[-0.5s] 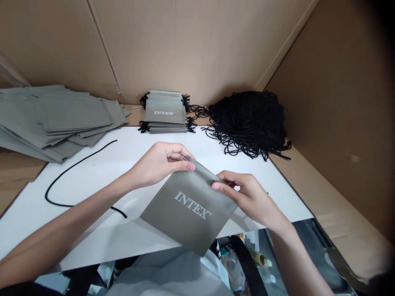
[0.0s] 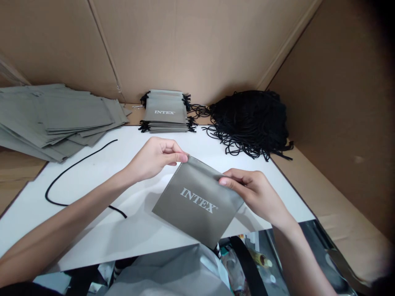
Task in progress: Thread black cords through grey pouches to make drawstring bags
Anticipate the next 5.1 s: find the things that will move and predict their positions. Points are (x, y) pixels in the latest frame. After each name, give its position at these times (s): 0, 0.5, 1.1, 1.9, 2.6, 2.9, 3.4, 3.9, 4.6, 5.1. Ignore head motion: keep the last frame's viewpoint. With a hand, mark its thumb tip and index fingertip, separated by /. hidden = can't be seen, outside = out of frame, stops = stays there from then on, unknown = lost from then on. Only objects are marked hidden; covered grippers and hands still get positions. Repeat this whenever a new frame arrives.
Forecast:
grey INTEX pouch: (200, 201) (187, 184) (177, 191) (173, 181) (185, 179) (189, 184) (193, 180) (194, 181) (192, 184) (203, 189)
black cord: (245, 195) (240, 194) (239, 197) (224, 182) (162, 132) (167, 141) (171, 144) (174, 134) (163, 146) (165, 140)
left hand: (194, 161)/(184, 162) (181, 143)/(169, 145) (175, 143)/(169, 146) (167, 133)/(159, 138) (153, 118)/(147, 124) (165, 128)/(159, 134) (169, 141)/(163, 130) (165, 130)/(161, 126) (163, 127)/(165, 130) (144, 107)/(151, 113)
right hand: (219, 178)/(225, 191) (231, 187)/(234, 180) (232, 211)/(229, 206) (222, 183)/(217, 190) (231, 178)/(236, 188) (223, 174)/(227, 183) (223, 168)/(224, 174) (227, 167)/(229, 175) (222, 169)/(225, 176) (230, 169)/(232, 177)

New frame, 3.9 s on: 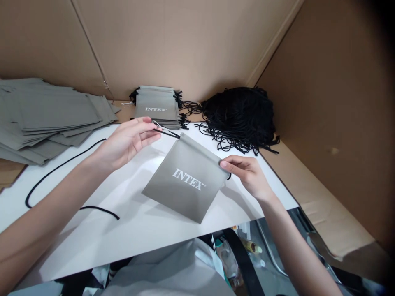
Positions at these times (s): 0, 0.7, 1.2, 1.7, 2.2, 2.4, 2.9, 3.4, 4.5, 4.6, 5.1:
grey INTEX pouch: (188, 178) (186, 181) (197, 185) (190, 187) (167, 175) (169, 178) (191, 183) (188, 196) (185, 191) (186, 191) (183, 194)
black cord: (165, 132) (155, 144) (157, 138) (158, 157) (214, 159) (214, 163) (162, 149) (156, 151) (224, 185) (224, 185) (226, 191)
left hand: (156, 127)/(152, 123) (154, 125)/(156, 127) (133, 104)/(141, 110) (173, 144)/(174, 143) (153, 142)/(148, 147) (154, 142)/(149, 147) (156, 150)/(157, 153) (149, 140)/(157, 149) (158, 147)/(163, 142) (158, 147)/(161, 146) (170, 150)/(169, 151)
right hand: (219, 163)/(221, 170) (215, 164)/(218, 172) (222, 165)/(224, 172) (214, 164)/(216, 171) (229, 167)/(228, 174) (231, 174)/(226, 174) (214, 161)/(224, 174) (216, 160)/(221, 175) (210, 162)/(225, 171) (210, 162)/(226, 171) (210, 167)/(212, 177)

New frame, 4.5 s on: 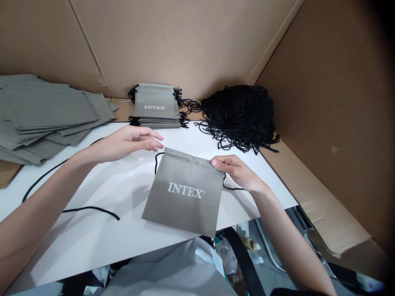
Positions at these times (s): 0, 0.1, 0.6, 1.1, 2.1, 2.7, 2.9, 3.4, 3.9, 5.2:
grey INTEX pouch: (186, 191) (186, 191) (184, 194) (177, 180) (187, 189) (194, 225) (189, 240) (180, 233) (180, 231) (190, 226)
black cord: (225, 184) (225, 184) (228, 191) (222, 167) (145, 164) (156, 195) (147, 203) (234, 213) (233, 213) (239, 208)
black cord: (26, 194) (26, 194) (26, 194) (26, 194) (26, 194) (16, 210) (29, 209) (62, 201) (67, 198) (126, 208)
thin wire threading tool: hidden hidden hidden hidden hidden (157, 187) (149, 194) (143, 193) (144, 190) hidden
left hand: (158, 146)/(163, 141) (158, 146)/(161, 145) (171, 149)/(169, 151) (167, 146)/(163, 152) (168, 156)/(172, 152) (103, 218)/(113, 221) (111, 208)/(117, 207) (133, 203)/(135, 202) (136, 204)/(138, 204) (129, 177)/(124, 159)
right hand: (211, 161)/(226, 170) (211, 161)/(227, 170) (211, 166)/(212, 176) (222, 168)/(218, 168) (174, 152)/(182, 160) (170, 187)/(180, 196) (164, 195)/(174, 206) (164, 197)/(168, 200) (164, 196)/(167, 200) (168, 195)/(172, 201)

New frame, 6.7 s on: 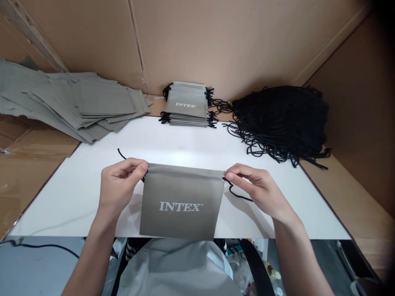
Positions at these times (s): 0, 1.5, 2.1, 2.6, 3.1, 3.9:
grey INTEX pouch: (182, 202) (186, 191) (179, 199) (178, 201) (156, 202) (146, 184)
black cord: (232, 189) (225, 194) (223, 197) (225, 198) (216, 190) (217, 193)
black cord: (123, 157) (126, 160) (129, 189) (128, 189) (207, 172) (197, 163)
thin wire threading tool: hidden (235, 160) (258, 165) (269, 167) (290, 165) (286, 160)
left hand: (147, 165)/(149, 170) (149, 165)/(149, 169) (143, 170)/(143, 171) (140, 172)/(139, 172) (122, 170)/(118, 166) (203, 186)/(212, 187)
right hand: (225, 174)/(226, 184) (261, 160)/(239, 162) (272, 157)/(254, 167) (290, 153)/(269, 168) (303, 150)/(285, 167) (308, 150)/(272, 157)

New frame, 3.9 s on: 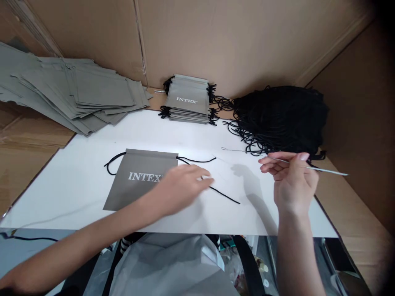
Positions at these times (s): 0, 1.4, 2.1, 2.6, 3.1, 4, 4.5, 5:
grey INTEX pouch: (143, 179) (143, 179) (143, 179) (143, 179) (143, 179) (150, 185) (150, 184) (160, 165)
black cord: (215, 190) (205, 167) (205, 170) (201, 174) (192, 193) (190, 198) (190, 201) (187, 171)
black cord: (194, 160) (194, 160) (194, 160) (194, 160) (194, 160) (194, 188) (195, 193) (196, 164)
thin wire threading tool: (285, 160) (237, 174) (223, 176) (242, 180) (226, 170) (233, 172) (233, 164) (262, 159)
left hand: (201, 183)/(210, 184) (199, 167)/(203, 166) (198, 169)/(202, 169) (194, 174)/(202, 173) (199, 197)/(208, 189) (191, 169)/(190, 173) (184, 163)/(183, 161) (182, 147)/(186, 151)
right hand: (308, 151)/(271, 157) (252, 172)/(244, 178) (231, 170)/(231, 178) (251, 171)/(240, 179) (228, 165)/(221, 172) (232, 167)/(225, 171) (231, 163)/(227, 165) (251, 157)/(243, 155)

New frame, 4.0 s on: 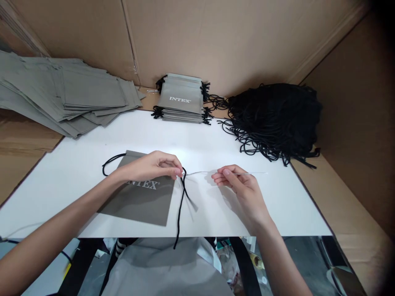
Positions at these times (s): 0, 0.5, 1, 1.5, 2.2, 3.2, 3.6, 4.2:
grey INTEX pouch: (141, 189) (142, 187) (150, 168) (142, 142) (155, 158) (154, 158) (155, 156) (156, 156)
black cord: (181, 201) (183, 203) (177, 173) (187, 165) (181, 183) (181, 182) (183, 173) (189, 164)
black cord: (186, 191) (189, 195) (187, 166) (98, 161) (190, 165) (192, 162) (192, 164) (195, 162)
thin wire threading tool: (225, 173) (225, 165) (252, 160) (237, 195) (217, 218) (202, 197) (210, 194) (217, 190)
left hand: (183, 171)/(183, 175) (176, 165)/(176, 163) (172, 149)/(177, 153) (172, 178)/(174, 184) (180, 176)/(186, 179) (182, 174)/(192, 170) (171, 187)/(174, 182) (170, 182)/(172, 184)
right hand: (224, 168)/(218, 173) (223, 164)/(219, 166) (240, 158)/(233, 157) (240, 194)/(234, 193) (221, 224)/(206, 218) (200, 196)/(196, 203) (206, 194)/(196, 190) (210, 189)/(203, 188)

